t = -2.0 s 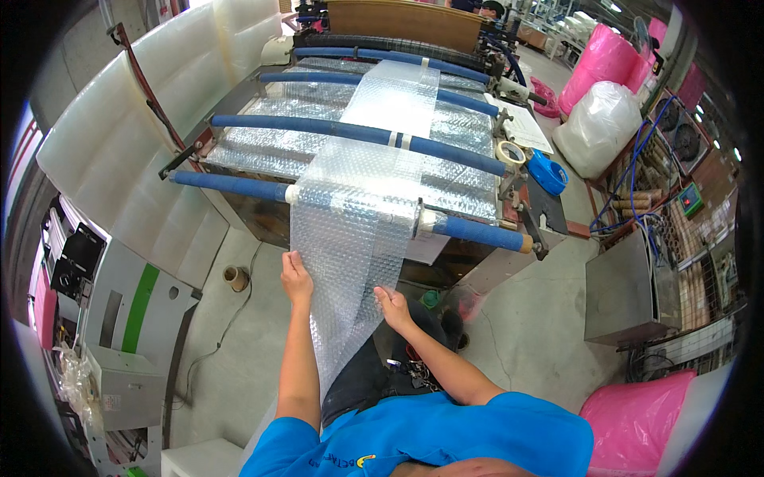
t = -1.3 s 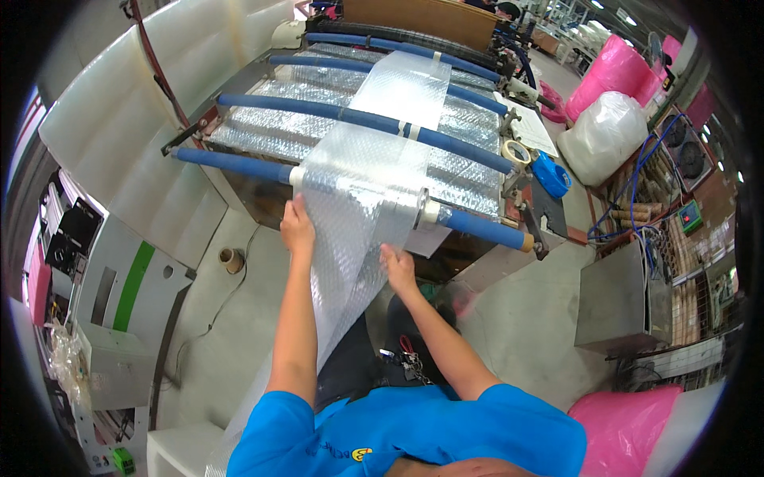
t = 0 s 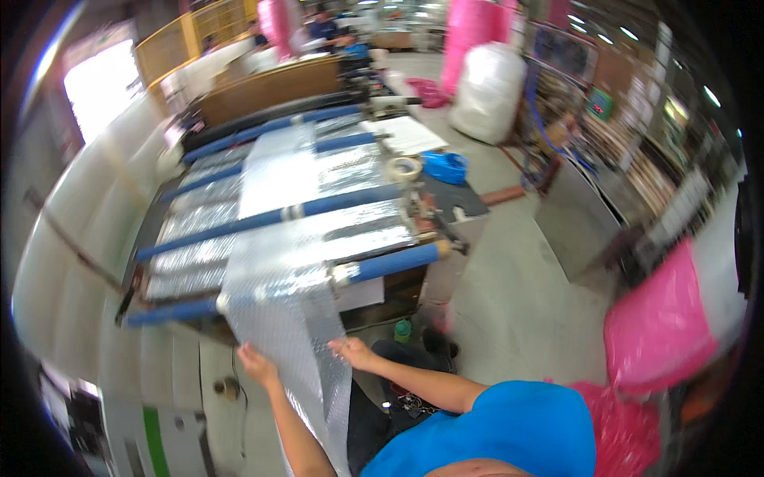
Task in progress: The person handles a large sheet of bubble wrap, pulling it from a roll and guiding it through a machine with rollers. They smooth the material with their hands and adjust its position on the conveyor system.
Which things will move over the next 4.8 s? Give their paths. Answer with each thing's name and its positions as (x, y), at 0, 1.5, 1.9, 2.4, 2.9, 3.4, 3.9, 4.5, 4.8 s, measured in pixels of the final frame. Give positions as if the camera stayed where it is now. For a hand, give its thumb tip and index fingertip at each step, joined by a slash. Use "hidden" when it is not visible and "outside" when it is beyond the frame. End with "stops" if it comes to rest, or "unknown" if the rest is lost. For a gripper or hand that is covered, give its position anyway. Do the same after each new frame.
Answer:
clear bubble wrap sheet: (282, 304) (279, 284) (271, 301) (286, 308) (287, 315) (286, 304) stops
left hand: (247, 347)/(249, 346) (244, 342)/(247, 341) (252, 337)/(235, 340) (267, 351)/(249, 352) (255, 354)/(256, 362) (258, 352)/(261, 356) (259, 344)/(261, 348) (255, 340)/(258, 344) (238, 310)/(242, 320)
right hand: (330, 346)/(330, 351) (326, 341)/(331, 350) (313, 328)/(309, 328) (335, 360)/(340, 368) (339, 368)/(344, 376) (340, 356)/(346, 365) (340, 350)/(343, 357) (338, 346)/(345, 356) (325, 313)/(328, 323)

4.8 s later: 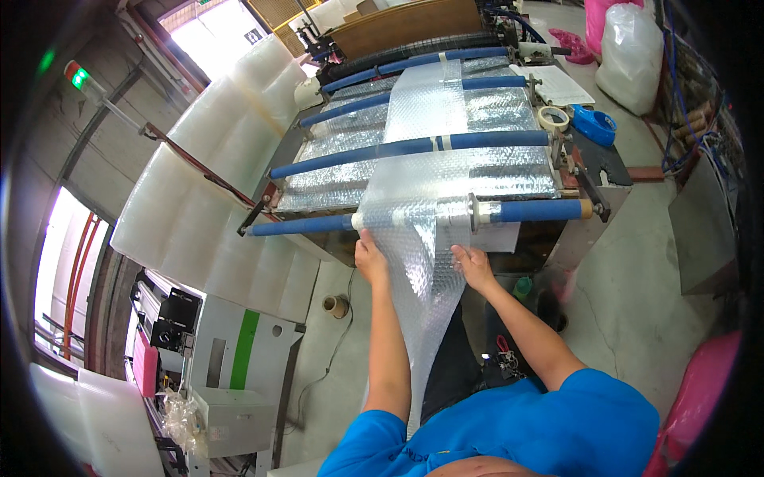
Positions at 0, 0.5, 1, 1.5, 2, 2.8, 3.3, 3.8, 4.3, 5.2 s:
left hand: (368, 231)/(370, 242) (374, 278)/(360, 280) (382, 266)/(377, 273) (382, 268)/(379, 273) (381, 268)/(380, 275) (376, 250)/(376, 256) (389, 264)/(373, 267) (360, 283)/(361, 287) (379, 272)/(379, 278) (379, 273)/(379, 283)
right hand: (455, 250)/(455, 260) (443, 325)/(443, 337) (454, 290)/(458, 297) (455, 293)/(460, 303) (457, 294)/(461, 305) (455, 278)/(459, 287) (448, 263)/(451, 272) (441, 320)/(447, 331) (454, 296)/(459, 303) (454, 295)/(461, 306)

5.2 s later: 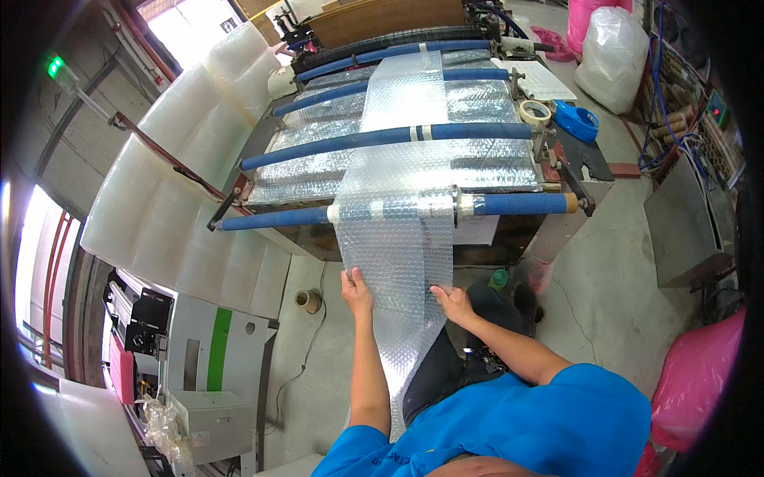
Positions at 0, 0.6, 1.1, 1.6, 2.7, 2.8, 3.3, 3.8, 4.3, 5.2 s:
left hand: (356, 267)/(356, 277) (356, 249)/(351, 255) (367, 262)/(347, 268) (338, 268)/(343, 281) (350, 265)/(354, 271) (350, 265)/(354, 271) (352, 265)/(355, 271) (343, 214)/(338, 225) (366, 271)/(344, 275) (355, 268)/(356, 277)
right hand: (433, 289)/(440, 300) (434, 275)/(437, 283) (429, 283)/(438, 294) (431, 305)/(439, 316) (436, 285)/(441, 292) (437, 285)/(441, 292) (437, 287)/(442, 294) (432, 237)/(435, 250) (429, 290)/(431, 301) (435, 283)/(438, 290)

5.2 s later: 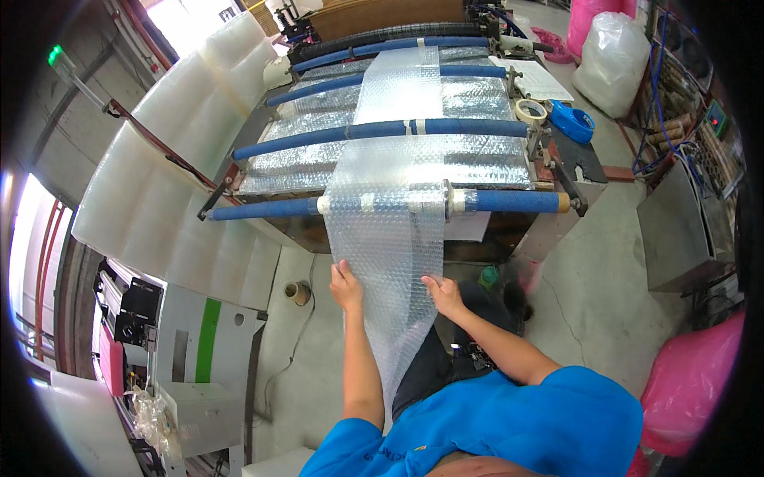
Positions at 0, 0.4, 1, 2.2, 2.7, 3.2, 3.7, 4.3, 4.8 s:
left hand: (344, 261)/(345, 270) (343, 261)/(345, 272) (357, 263)/(346, 275) (311, 264)/(317, 274) (343, 261)/(342, 273) (363, 264)/(346, 271) (355, 262)/(347, 267) (353, 252)/(347, 257) (358, 235)/(340, 246)
right hand: (424, 278)/(427, 284) (424, 279)/(425, 283) (425, 280)/(429, 290) (414, 302)/(415, 316) (426, 282)/(430, 293) (426, 280)/(428, 287) (426, 280)/(431, 291) (427, 271)/(432, 283) (421, 239)/(423, 251)

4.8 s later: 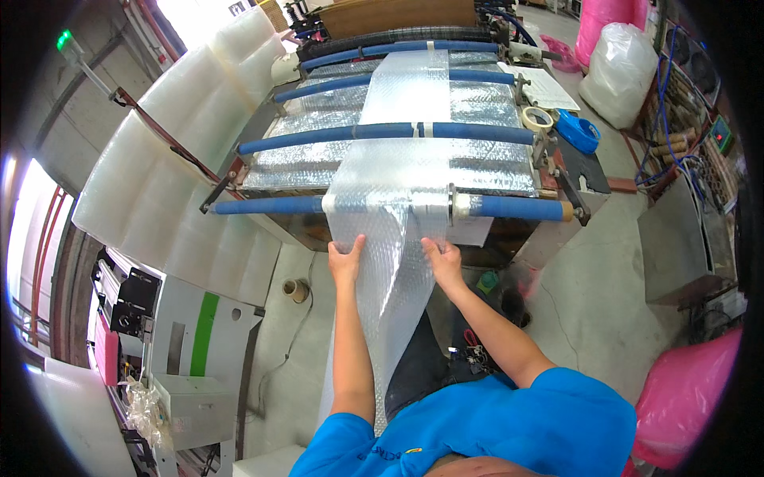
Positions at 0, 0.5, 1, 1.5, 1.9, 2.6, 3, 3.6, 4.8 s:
left hand: (361, 235)/(342, 245) (334, 272)/(322, 272) (367, 277)/(344, 274) (372, 276)/(341, 276) (371, 276)/(345, 274) (368, 250)/(345, 247) (367, 240)/(340, 240) (333, 274)/(328, 273) (362, 258)/(348, 264)
right hand: (423, 242)/(425, 254) (414, 304)/(416, 319) (424, 284)/(428, 296) (424, 285)/(428, 295) (425, 285)/(429, 297) (426, 262)/(430, 272) (422, 255)/(427, 264) (415, 315)/(417, 331) (425, 283)/(430, 294)

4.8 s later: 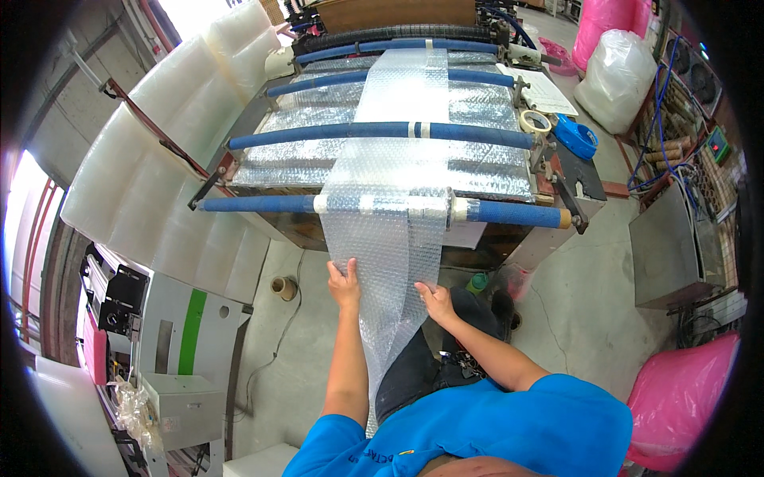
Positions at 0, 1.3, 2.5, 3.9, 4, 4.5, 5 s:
left hand: (353, 259)/(339, 265) (359, 249)/(334, 252) (347, 253)/(337, 257) (343, 221)/(328, 230) (346, 218)/(328, 228) (342, 260)/(326, 263) (344, 267)/(334, 268)
right hand: (417, 285)/(422, 296) (415, 266)/(420, 276) (421, 273)/(420, 278) (424, 245)/(424, 257) (424, 240)/(423, 251) (416, 301)/(416, 312) (419, 288)/(432, 264)

